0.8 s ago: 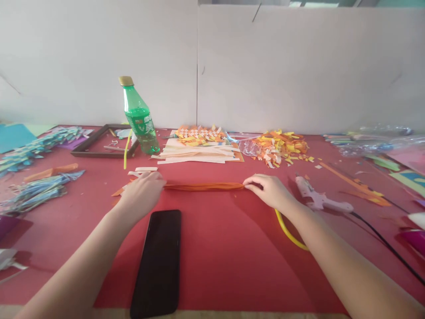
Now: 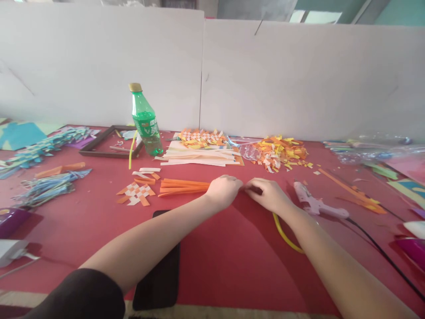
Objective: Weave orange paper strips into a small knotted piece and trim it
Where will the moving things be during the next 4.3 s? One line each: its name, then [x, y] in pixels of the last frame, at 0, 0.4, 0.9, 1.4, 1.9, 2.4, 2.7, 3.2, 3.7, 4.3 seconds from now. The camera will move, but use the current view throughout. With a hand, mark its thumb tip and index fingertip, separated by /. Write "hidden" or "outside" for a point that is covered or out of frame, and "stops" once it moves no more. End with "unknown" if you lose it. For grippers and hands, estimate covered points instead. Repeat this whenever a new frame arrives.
bundle of orange paper strips: [199, 187] [228, 188] [212, 185] [210, 183] [208, 183] stops
left hand: [234, 188]/[237, 191] [221, 187]/[223, 189] [203, 184]/[207, 185] [193, 180]/[204, 178] [192, 180]/[199, 179] [185, 181]/[191, 180] [184, 183]/[190, 172] [179, 182]/[185, 178] [182, 182]/[187, 176] [183, 182]/[189, 177]

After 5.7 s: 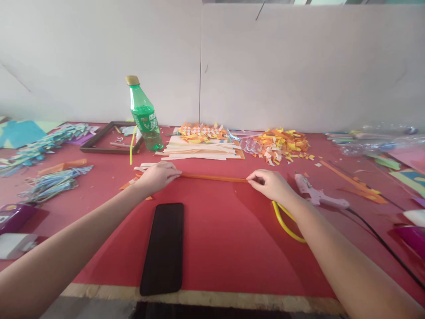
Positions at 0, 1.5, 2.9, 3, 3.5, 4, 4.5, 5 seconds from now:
bundle of orange paper strips: [206, 177] [206, 177] [217, 185] [219, 186] [222, 192] [216, 200] [220, 186] [220, 187]
left hand: [177, 174]/[181, 176] [172, 173]/[172, 177] [193, 202]/[185, 202] [197, 203]/[189, 203] [206, 209]/[197, 209] [217, 212]/[209, 210] [219, 214]/[212, 213] [217, 207]/[211, 211]
right hand: [251, 181]/[249, 182] [252, 181]/[248, 183] [256, 170]/[259, 163] [256, 169]/[257, 162] [252, 167]/[246, 162] [222, 204]/[214, 200] [215, 210]/[214, 206] [224, 211]/[210, 204]

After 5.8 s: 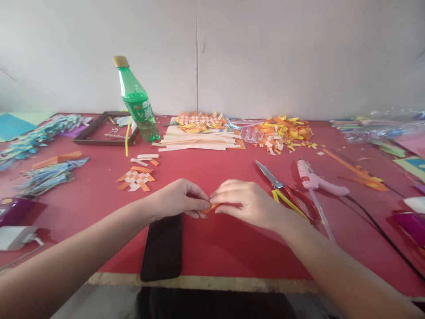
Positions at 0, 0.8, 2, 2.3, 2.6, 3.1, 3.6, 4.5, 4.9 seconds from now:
bundle of orange paper strips: [212, 207] [214, 199] [214, 202] [215, 204] [214, 202] [215, 200] [214, 199] [218, 196] [215, 184]
left hand: [213, 206]/[213, 208] [213, 198]/[213, 194] [217, 210]/[214, 198] [217, 211]/[216, 201] [218, 209]/[217, 197] [219, 207]/[214, 199] [218, 207]/[217, 192] [210, 190]/[207, 186] [193, 173]/[192, 175]
right hand: [217, 208]/[209, 206] [223, 200]/[217, 200] [225, 204]/[219, 204] [223, 209]/[218, 205] [224, 206]/[218, 205] [223, 204]/[217, 203] [222, 205]/[217, 203] [216, 204]/[215, 187] [221, 200]/[222, 189]

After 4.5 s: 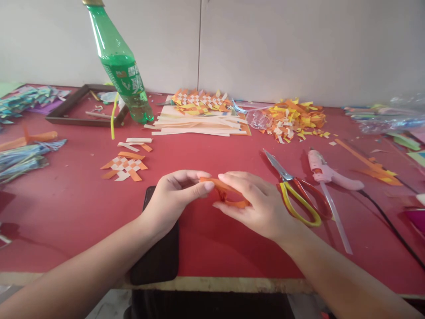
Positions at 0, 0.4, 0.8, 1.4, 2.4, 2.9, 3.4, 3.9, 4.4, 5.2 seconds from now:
bundle of orange paper strips: [223, 191] [218, 176] [213, 168] [219, 166] [212, 168] [217, 171] [219, 170] [222, 171] [223, 169] [228, 163]
left hand: [213, 184]/[210, 178] [193, 162]/[190, 164] [178, 155]/[180, 154] [183, 158]/[183, 159] [206, 186]/[196, 152] [200, 173]/[196, 158] [199, 170]/[197, 165] [197, 167]/[194, 167] [194, 167]/[192, 165] [195, 167]/[194, 160]
right hand: [219, 198]/[220, 179] [224, 194]/[228, 183] [240, 186]/[242, 187] [251, 178]/[255, 175] [244, 179]/[254, 172] [244, 181]/[254, 175] [244, 178]/[248, 170] [246, 180]/[247, 164] [249, 173]/[252, 161] [261, 163]/[263, 151]

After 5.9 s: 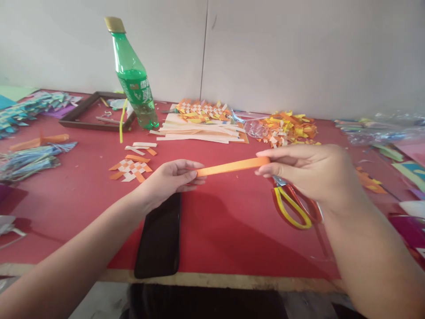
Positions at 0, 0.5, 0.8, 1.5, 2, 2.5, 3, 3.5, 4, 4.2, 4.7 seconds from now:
bundle of orange paper strips: [230, 167] [231, 163] [224, 167] [221, 175] [213, 176] [242, 127] [240, 131] [234, 156] [233, 157] [236, 148] [236, 147]
left hand: [200, 173]/[201, 168] [254, 132]/[249, 163] [259, 126]/[250, 170] [256, 127]/[245, 156] [249, 120]/[237, 153] [245, 130]/[238, 143] [246, 137]/[235, 149] [255, 137]/[239, 148] [256, 129]/[249, 142] [241, 105]/[238, 111] [250, 131]/[237, 121]
right hand: [258, 165]/[259, 154] [240, 159]/[243, 168] [241, 154]/[243, 157] [240, 143]/[235, 140] [239, 130]/[236, 131] [241, 125]/[240, 128] [241, 128]/[239, 130] [238, 124]/[237, 127] [241, 118]/[239, 121] [244, 114]/[242, 116] [248, 109]/[246, 114]

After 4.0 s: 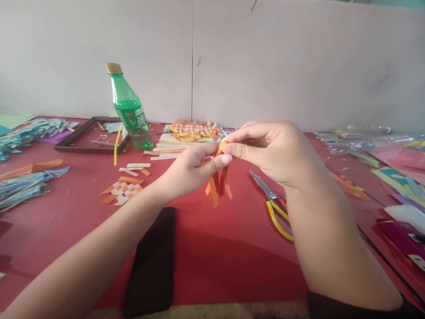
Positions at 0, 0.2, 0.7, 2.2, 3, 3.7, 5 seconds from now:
bundle of orange paper strips: [218, 178] [221, 171] [220, 170] [220, 185] [214, 189] [211, 186] [225, 158]
left hand: [235, 154]/[233, 163] [220, 135]/[220, 138] [230, 156]/[219, 147] [227, 144]/[224, 153] [227, 145]/[236, 158] [233, 159]/[232, 179] [227, 152]/[223, 165]
right hand: [221, 146]/[221, 146] [223, 142]/[223, 143] [225, 139]/[226, 141] [235, 134]/[229, 121] [229, 150]/[232, 149] [231, 139]/[233, 141] [244, 131]/[244, 136]

